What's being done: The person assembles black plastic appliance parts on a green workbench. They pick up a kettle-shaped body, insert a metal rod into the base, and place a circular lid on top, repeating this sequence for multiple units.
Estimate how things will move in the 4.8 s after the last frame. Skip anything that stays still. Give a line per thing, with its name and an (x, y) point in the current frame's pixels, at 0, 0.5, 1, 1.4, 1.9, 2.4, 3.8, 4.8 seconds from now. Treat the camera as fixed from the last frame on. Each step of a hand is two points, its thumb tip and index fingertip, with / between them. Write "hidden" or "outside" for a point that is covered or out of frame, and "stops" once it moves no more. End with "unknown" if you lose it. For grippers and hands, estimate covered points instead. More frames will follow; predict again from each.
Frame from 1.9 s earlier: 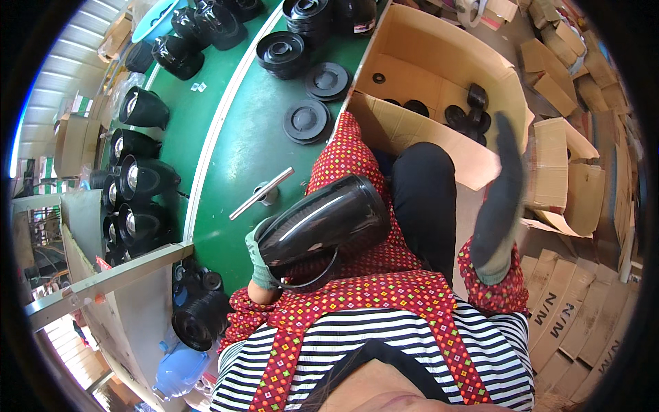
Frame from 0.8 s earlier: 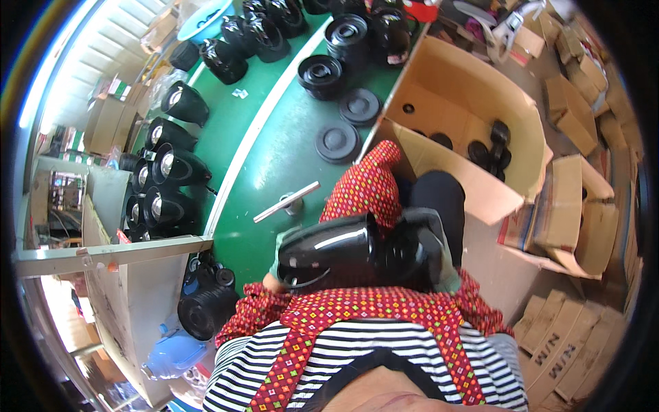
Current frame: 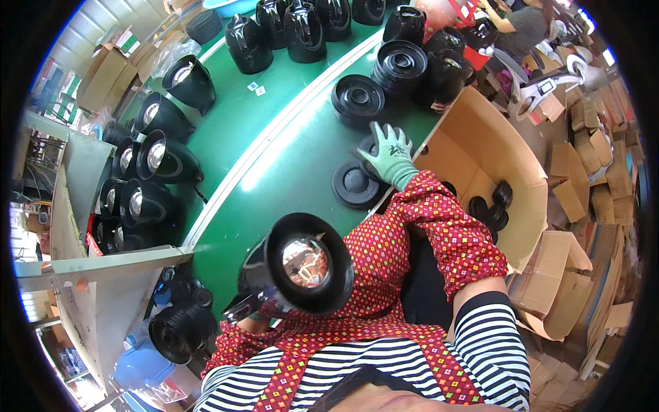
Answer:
glossy black kettle body: (293, 268) (240, 241) (308, 216) (388, 266) (389, 321) (388, 308) (402, 302) (400, 298)
round black plastic lid: (358, 96) (357, 94) (391, 253) (426, 293) (476, 353) (478, 352) (471, 313) (473, 315)
left hand: (280, 264)/(270, 237) (265, 223)/(242, 194) (355, 243)/(351, 212) (376, 269)/(376, 239) (364, 313)/(375, 284) (355, 297)/(363, 274) (358, 286)/(367, 258) (359, 277)/(366, 250)
right hand: (355, 150)/(375, 116) (379, 96)/(389, 101) (416, 225)/(393, 205) (429, 258)/(410, 237) (433, 338)/(455, 270) (440, 340)/(462, 276) (454, 268)/(427, 250) (471, 260)/(431, 236)

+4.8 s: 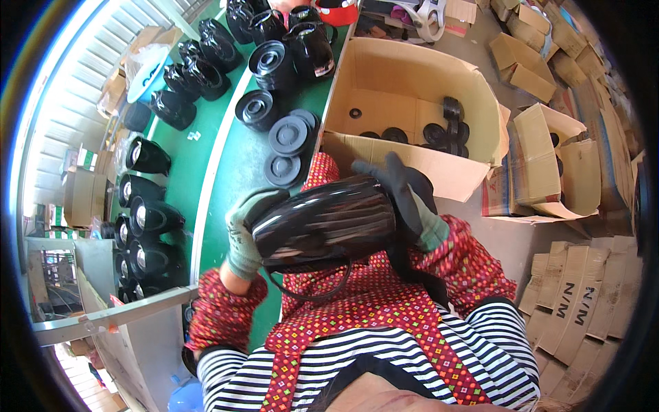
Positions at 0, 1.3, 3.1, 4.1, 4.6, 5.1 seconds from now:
glossy black kettle body: (324, 225) (361, 220) (344, 218) (351, 216) (329, 167) (193, 115)
metal T-handle wrench: (234, 238) (234, 238) (347, 188) (283, 177) (250, 220) (252, 226)
round black plastic lid: (396, 206) (378, 179) (334, 201) (352, 197) (374, 108) hidden
left hand: (289, 225)/(288, 202) (357, 272)/(376, 250) (401, 236)/(409, 210) (251, 203)/(257, 194) (284, 253)/(244, 220) (197, 130)/(199, 129)
right hand: (382, 163)/(351, 168) (360, 173)/(359, 166) (341, 192)/(329, 184) (379, 225)/(357, 170) (362, 112)/(351, 117) (294, 198)/(284, 177)

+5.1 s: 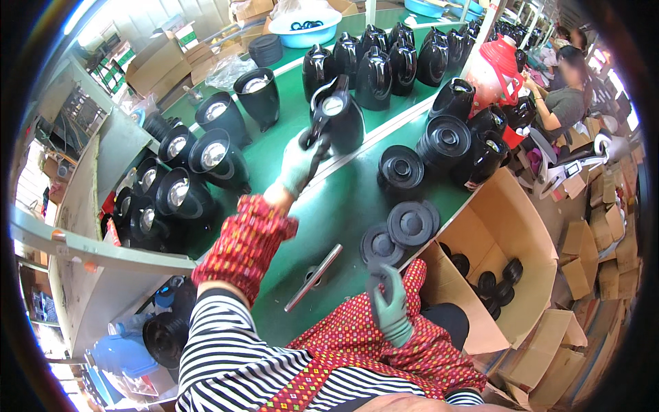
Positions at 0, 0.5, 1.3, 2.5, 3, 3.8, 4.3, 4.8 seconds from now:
glossy black kettle body: (338, 118) (341, 97) stops
glossy black kettle body: (257, 97) (256, 90) (360, 232) (337, 298) (364, 319) (403, 333) (385, 327) (379, 338)
round black plastic lid: (410, 224) (410, 224) (410, 224) (403, 219) (427, 320) (455, 336) (441, 344) (439, 363)
left hand: (329, 137)/(328, 134) (284, 91)/(257, 79) (331, 278)/(332, 262) (337, 297)/(346, 270) (348, 334)/(359, 302) (364, 304)/(363, 285) (349, 314)/(348, 286) (370, 341)/(395, 324)
right hand: (372, 286)/(378, 263) (360, 291)/(361, 272) (374, 239)/(387, 203) (387, 239)/(396, 196) (415, 351)/(440, 283) (475, 329)/(461, 291) (430, 351)/(453, 306) (402, 392)/(441, 349)

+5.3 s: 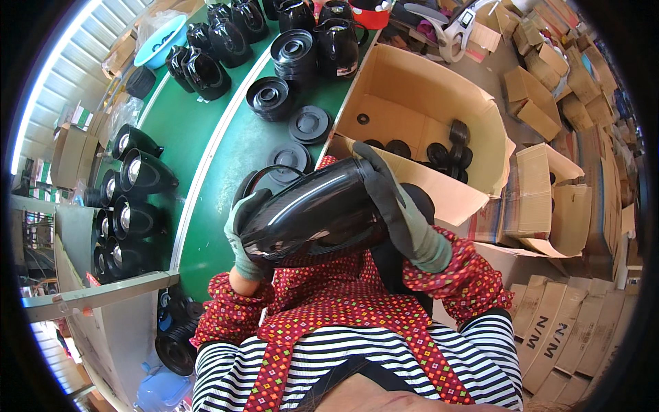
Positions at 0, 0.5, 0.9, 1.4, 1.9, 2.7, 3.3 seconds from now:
glossy black kettle body: (312, 214) (315, 212) (321, 227) (307, 224) (320, 217) (317, 215) (311, 301)
round black plastic lid: (379, 196) (381, 198) (382, 219) (379, 211) (389, 211) (383, 206) (375, 296)
left hand: (285, 219)/(264, 192) (297, 222)/(293, 195) (285, 213)/(286, 194) (283, 234)/(267, 201) (284, 211)/(272, 185) (267, 205)/(272, 185) (274, 305)/(274, 286)
right hand: (367, 179)/(357, 150) (371, 212)/(363, 159) (369, 182)/(347, 180) (378, 244)/(370, 153) (389, 173)/(351, 177) (389, 179)/(364, 159) (359, 312)/(363, 259)

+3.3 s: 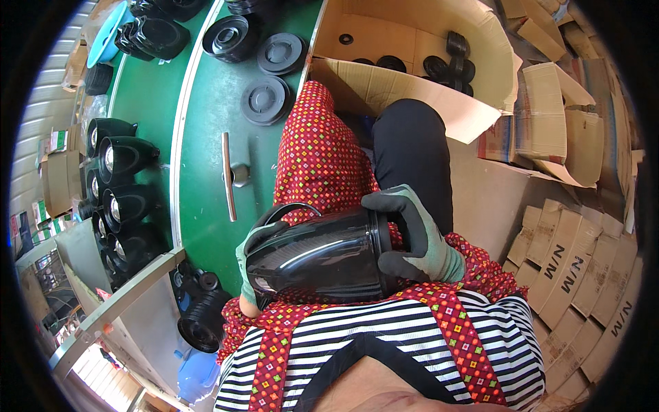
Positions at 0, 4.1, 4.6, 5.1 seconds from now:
glossy black kettle body: (317, 254) hidden (232, 198) (282, 196)
round black plastic lid: (389, 245) (192, 235) stops
round black plastic lid: (281, 53) (301, 49) (290, 138) (374, 145)
right hand: (372, 268)/(370, 199) (282, 66)/(287, 27) (300, 176)/(266, 90) (375, 150)/(335, 101)

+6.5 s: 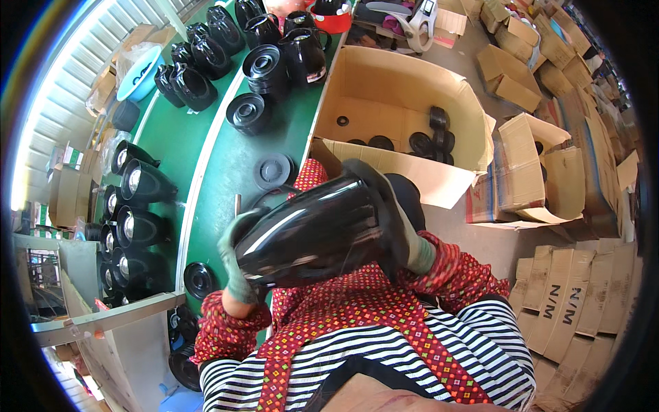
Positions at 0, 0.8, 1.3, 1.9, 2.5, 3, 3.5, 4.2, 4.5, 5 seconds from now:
glossy black kettle body: (311, 233) (307, 239) (323, 224) (343, 247) (338, 223) (338, 223) (338, 223) (338, 223) (338, 223) (343, 241)
metal T-handle wrench: (238, 206) (238, 206) (238, 217) (238, 227) (282, 186) (307, 191) (336, 197) (337, 192) (324, 182) (246, 236)
round black plastic lid: (383, 211) (370, 227) (391, 215) (348, 209) (329, 193) (324, 201) (319, 209) (339, 205) (329, 202) (353, 203)
left hand: (282, 244)/(267, 217) (282, 244)/(291, 225) (279, 219)/(275, 194) (282, 253)/(263, 223) (276, 214)/(270, 182) (390, 204)/(397, 173) (405, 228)/(408, 197) (257, 210)/(279, 236) (301, 192)/(307, 173) (251, 255)/(242, 248)
right hand: (377, 201)/(350, 169) (375, 265)/(353, 182) (375, 188)/(354, 176) (353, 231)/(341, 193) (313, 174)/(287, 148) (326, 180)/(317, 187) (319, 198)/(304, 207) (345, 219)/(354, 190) (344, 197)/(346, 169) (362, 216)/(356, 191)

